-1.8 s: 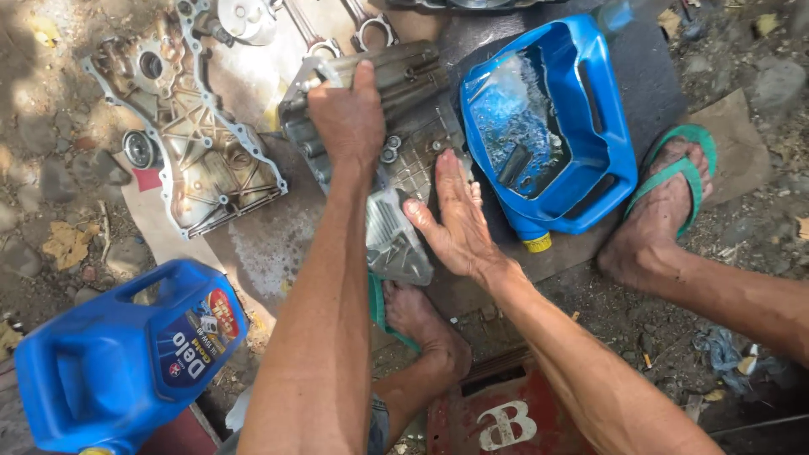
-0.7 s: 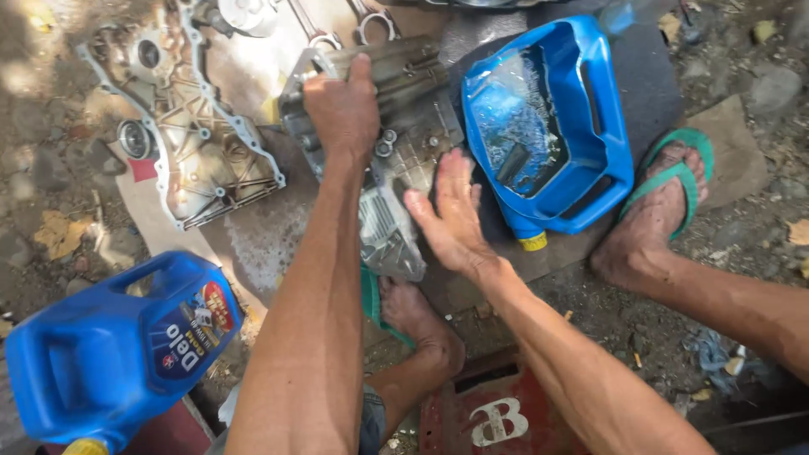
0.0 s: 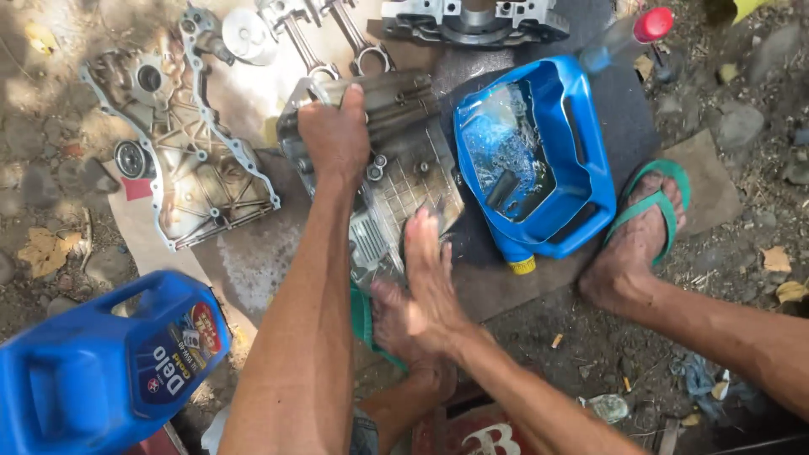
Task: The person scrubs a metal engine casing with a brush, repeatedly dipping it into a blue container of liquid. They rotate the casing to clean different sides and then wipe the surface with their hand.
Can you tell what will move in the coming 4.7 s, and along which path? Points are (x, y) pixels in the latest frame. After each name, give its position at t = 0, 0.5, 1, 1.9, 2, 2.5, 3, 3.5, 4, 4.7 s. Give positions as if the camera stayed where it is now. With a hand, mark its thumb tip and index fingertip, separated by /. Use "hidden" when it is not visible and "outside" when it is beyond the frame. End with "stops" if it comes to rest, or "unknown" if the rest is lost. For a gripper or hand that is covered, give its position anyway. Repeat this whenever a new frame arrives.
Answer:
small dark scouring pad: hidden hidden hidden hidden hidden hidden hidden hidden (395, 174) (437, 210)
left hand: (352, 91)/(357, 114) (354, 89)/(360, 114) (353, 91)/(356, 112) (352, 89)/(351, 111) (348, 91)/(351, 115) (353, 95)/(356, 121) (349, 98)/(345, 133) (344, 88)/(341, 104) (349, 92)/(350, 117) (352, 90)/(358, 113)
right hand: (376, 286)/(409, 215) (409, 229)/(447, 192) (399, 216)/(442, 174) (385, 280)/(384, 196) (380, 281)/(380, 196) (387, 294)/(384, 208) (378, 329)/(380, 233) (374, 289)/(374, 202) (388, 231)/(397, 178) (413, 238)/(417, 201)

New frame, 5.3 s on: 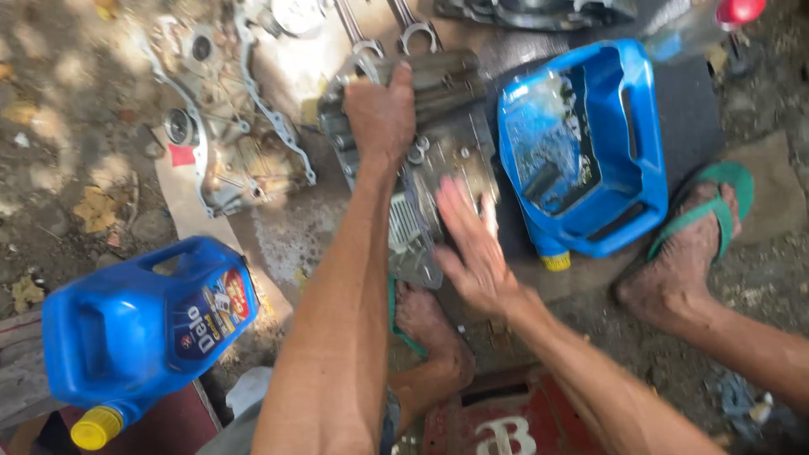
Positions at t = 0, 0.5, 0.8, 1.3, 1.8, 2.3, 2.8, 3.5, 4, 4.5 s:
small dark scouring pad: (465, 197) (449, 190) (451, 192) (452, 194) (452, 197) (454, 201) (455, 206) (480, 173) hidden hidden
left hand: (402, 66)/(401, 95) (403, 75)/(403, 104) (407, 74)/(397, 103) (420, 69)/(406, 98) (418, 75)/(407, 105) (404, 72)/(397, 96) (411, 72)/(402, 100) (412, 69)/(404, 97) (412, 72)/(401, 99) (419, 71)/(398, 92)
right hand: (437, 254)/(436, 196) (415, 236)/(439, 181) (425, 281)/(433, 206) (412, 242)/(438, 159) (422, 301)/(448, 205) (419, 245)/(436, 162) (422, 299)/(447, 211) (446, 240)/(478, 179) (459, 222)/(483, 171) (444, 247)/(471, 191)

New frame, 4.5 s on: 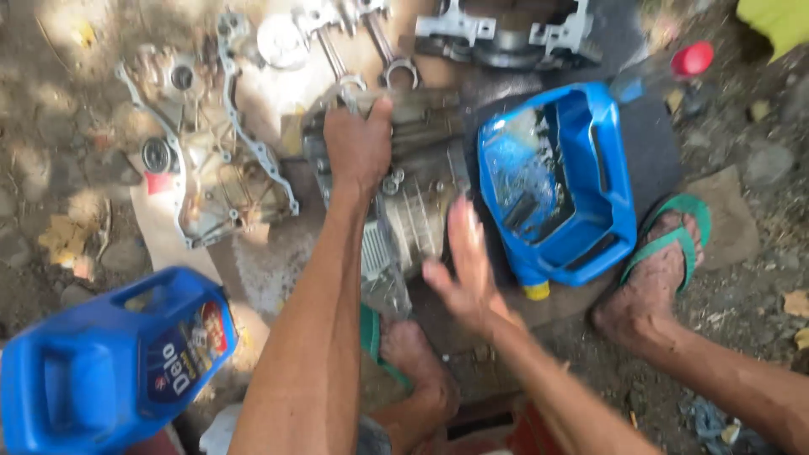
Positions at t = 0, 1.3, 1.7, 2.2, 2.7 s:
left hand: (392, 95)/(372, 114) (382, 91)/(381, 115) stops
right hand: (422, 267)/(448, 211) (428, 253)/(447, 200) (426, 261)/(447, 202) (429, 202)/(452, 160) (418, 231)/(447, 174)

